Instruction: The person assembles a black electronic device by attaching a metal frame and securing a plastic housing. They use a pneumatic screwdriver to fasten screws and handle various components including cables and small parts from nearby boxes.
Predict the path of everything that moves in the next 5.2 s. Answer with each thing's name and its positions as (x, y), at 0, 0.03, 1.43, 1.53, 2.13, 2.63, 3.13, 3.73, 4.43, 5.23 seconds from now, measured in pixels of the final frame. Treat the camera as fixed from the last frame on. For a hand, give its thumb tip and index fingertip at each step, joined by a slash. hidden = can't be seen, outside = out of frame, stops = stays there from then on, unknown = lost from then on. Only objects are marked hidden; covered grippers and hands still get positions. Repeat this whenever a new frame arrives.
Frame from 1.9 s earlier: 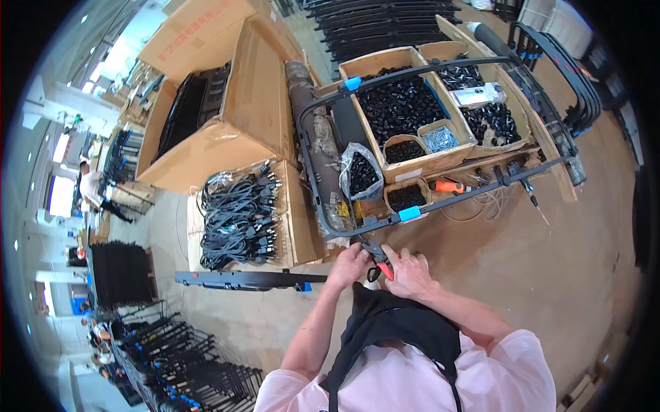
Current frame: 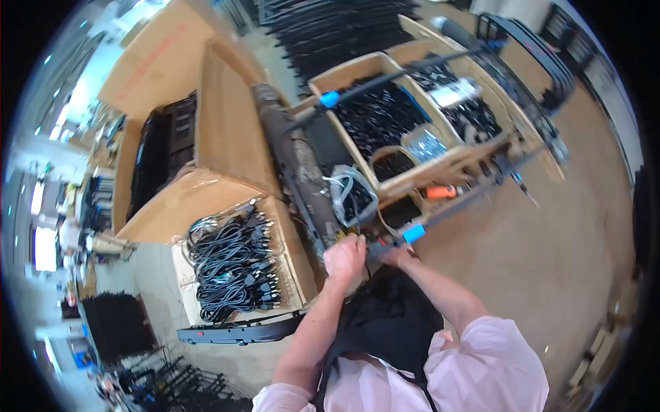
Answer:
red-handled pliers: (384, 243) (379, 244) (369, 242) stops
black vented plastic housing: hidden hidden (187, 151) (183, 152) (261, 117) (315, 193) (318, 196) (306, 195) stops
orange pneumatic screwdriver: (440, 192) (440, 192) (440, 192) (440, 192) (440, 192) (440, 192) (440, 192) (440, 192) (433, 195) (496, 212)
black power cord: (367, 270) (367, 270) hidden hidden hidden hidden hidden hidden (357, 291) (357, 291)
left hand: (362, 243)/(354, 253) (361, 243)/(354, 253) (187, 189)/(180, 188) (173, 183)/(169, 184) (289, 194)/(307, 193) (320, 252)/(309, 245) (332, 253)/(316, 245) (402, 222)/(409, 215) (392, 235)/(393, 230) (411, 203)/(415, 212)
right hand: (374, 259)/(379, 251) (373, 261)/(377, 252) (436, 219)/(433, 212) (431, 221)/(430, 213) (289, 102)/(263, 125) (327, 190)/(326, 178) (330, 198)/(333, 187) (464, 231)/(462, 238) (420, 201)/(419, 204) (483, 221)/(484, 211)

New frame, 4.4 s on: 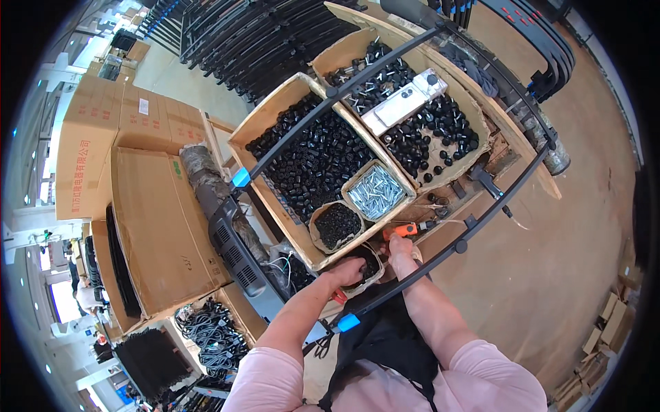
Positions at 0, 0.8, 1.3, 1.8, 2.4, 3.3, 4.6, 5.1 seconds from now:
orange pneumatic screwdriver: (402, 231) (460, 287) (415, 310) (358, 320) (236, 300) (226, 295) (327, 338) (351, 354)
handful of small black screws: hidden (364, 270) (351, 281) (342, 306) (291, 295) hidden (342, 329) (361, 331)
left hand: (361, 275)/(362, 268) (371, 255)/(376, 263) (342, 262)/(354, 261) (324, 292)/(335, 287) (275, 288)/(280, 280) (280, 283)/(286, 280) (325, 320)/(333, 317) (343, 322)/(350, 319)
right hand: (391, 230)/(391, 232) (449, 284)/(454, 265) (403, 303)/(406, 268) (362, 313)/(347, 285) (246, 303)/(231, 277) (239, 298)/(229, 287) (336, 335)/(315, 309) (363, 346)/(341, 329)

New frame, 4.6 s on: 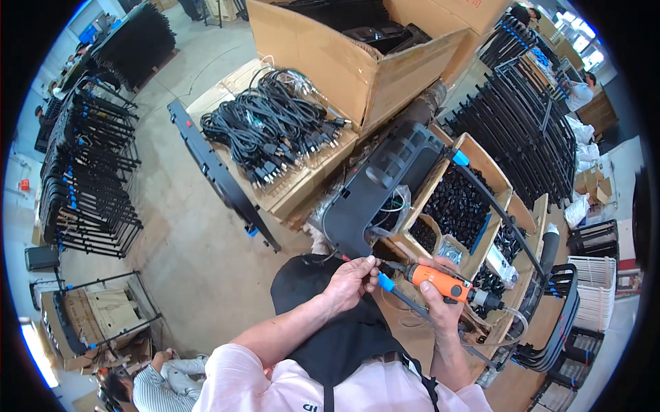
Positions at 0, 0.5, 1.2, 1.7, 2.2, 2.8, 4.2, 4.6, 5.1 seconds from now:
orange pneumatic screwdriver: (440, 282) (420, 306) (397, 283) (386, 280) (398, 285) (392, 282) (377, 254) (382, 244) (370, 211)
handful of small black screws: (367, 277) (362, 293) (347, 289) (348, 291) (347, 283) (347, 278) (334, 262) (338, 249) (345, 251)
left hand: (371, 257)/(377, 265) (365, 273)/(372, 279) (347, 273)/(357, 278) (353, 273)/(362, 278) (351, 265)/(358, 270) (350, 259)/(359, 263) (332, 240)/(340, 248) (339, 226)/(347, 234) (346, 230)/(357, 236)
right hand: (423, 285)/(437, 259) (401, 309)/(416, 285) (377, 284)/(385, 262) (368, 282)/(372, 264) (378, 288)/(388, 261) (373, 286)/(381, 260) (356, 260)/(365, 231) (360, 248)/(372, 219) (351, 215)/(362, 190)

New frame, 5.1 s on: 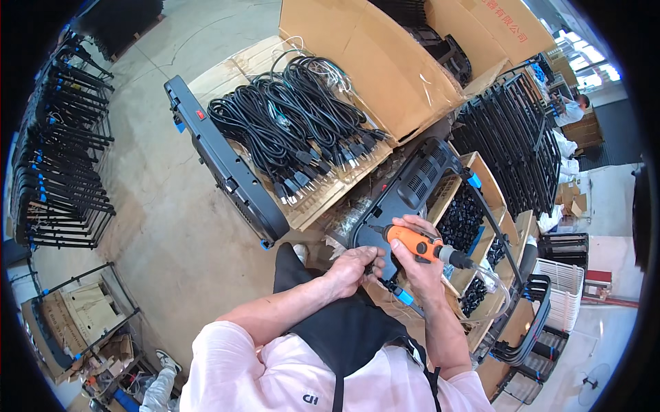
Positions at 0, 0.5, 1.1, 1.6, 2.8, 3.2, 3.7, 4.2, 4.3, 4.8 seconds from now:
orange pneumatic screwdriver: (415, 242) (400, 234) (453, 243) (493, 233) (507, 180) (492, 167) (490, 164) (502, 167) (504, 167) (496, 152)
handful of small black screws: (369, 268) hidden hidden hidden hidden hidden (448, 197) (449, 180) (450, 178) (455, 183)
left hand: (371, 247)/(382, 252) (368, 248)/(377, 254) (378, 247)/(386, 251) (420, 222)/(424, 225) (454, 198)/(455, 204) (452, 193)/(455, 198) (450, 177)/(453, 186) (446, 163)/(453, 167) (448, 161)/(454, 165) (454, 167)/(460, 170)
right hand: (395, 244)/(407, 219) (381, 238)/(385, 221) (432, 244)/(445, 219) (481, 233)/(488, 212) (498, 176)/(503, 166) (482, 165)/(486, 156) (478, 165)/(481, 157) (491, 165)/(494, 153) (493, 164)/(496, 152) (484, 149)/(488, 138)

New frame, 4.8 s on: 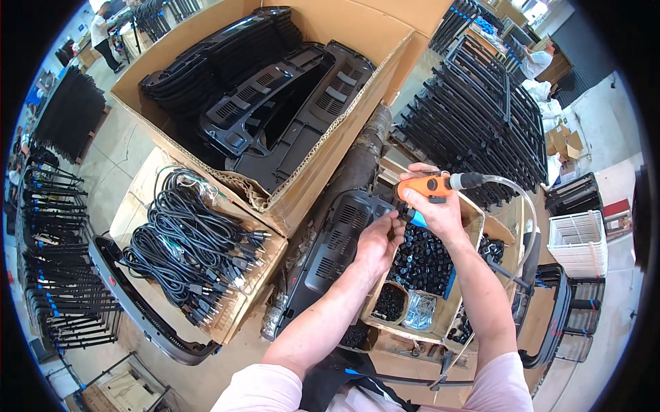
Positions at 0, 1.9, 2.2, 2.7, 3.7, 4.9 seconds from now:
orange pneumatic screwdriver: (426, 186) (390, 203) (370, 194) (356, 193) (484, 344) (451, 277)
handful of small black screws: (392, 234) (354, 228) (366, 250) (367, 291) hidden hidden
left hand: (385, 214)/(395, 214) (340, 209)/(351, 209) (356, 232)/(369, 231) (364, 276)/(376, 273) (366, 328)/(360, 325) (389, 266)/(388, 262)
right hand: (405, 192)/(411, 169) (372, 215)/(374, 183) (352, 205)/(356, 177) (340, 207)/(342, 188) (473, 341)/(487, 320) (437, 272)/(445, 267)

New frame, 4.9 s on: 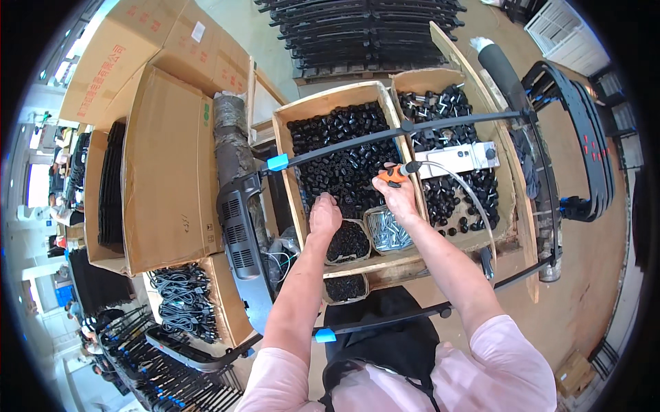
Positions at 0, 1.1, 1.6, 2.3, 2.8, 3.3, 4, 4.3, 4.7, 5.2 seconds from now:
left hand: (333, 207)/(332, 202) (328, 260)/(334, 255) (333, 267)/(341, 264) (316, 278)/(327, 282) (279, 299)/(287, 295) (268, 331)/(275, 322) (262, 317)/(269, 308) (259, 310)/(268, 303) (261, 303)/(273, 300) (250, 285)/(268, 277)
right hand: (374, 181)/(384, 168) (391, 220)/(393, 220) (357, 259)/(360, 254) (320, 292)/(319, 283) (281, 306)/(279, 292) (256, 303)/(250, 292) (266, 299)/(254, 289) (257, 301)/(258, 297) (257, 305)/(257, 301) (243, 263)/(238, 253)

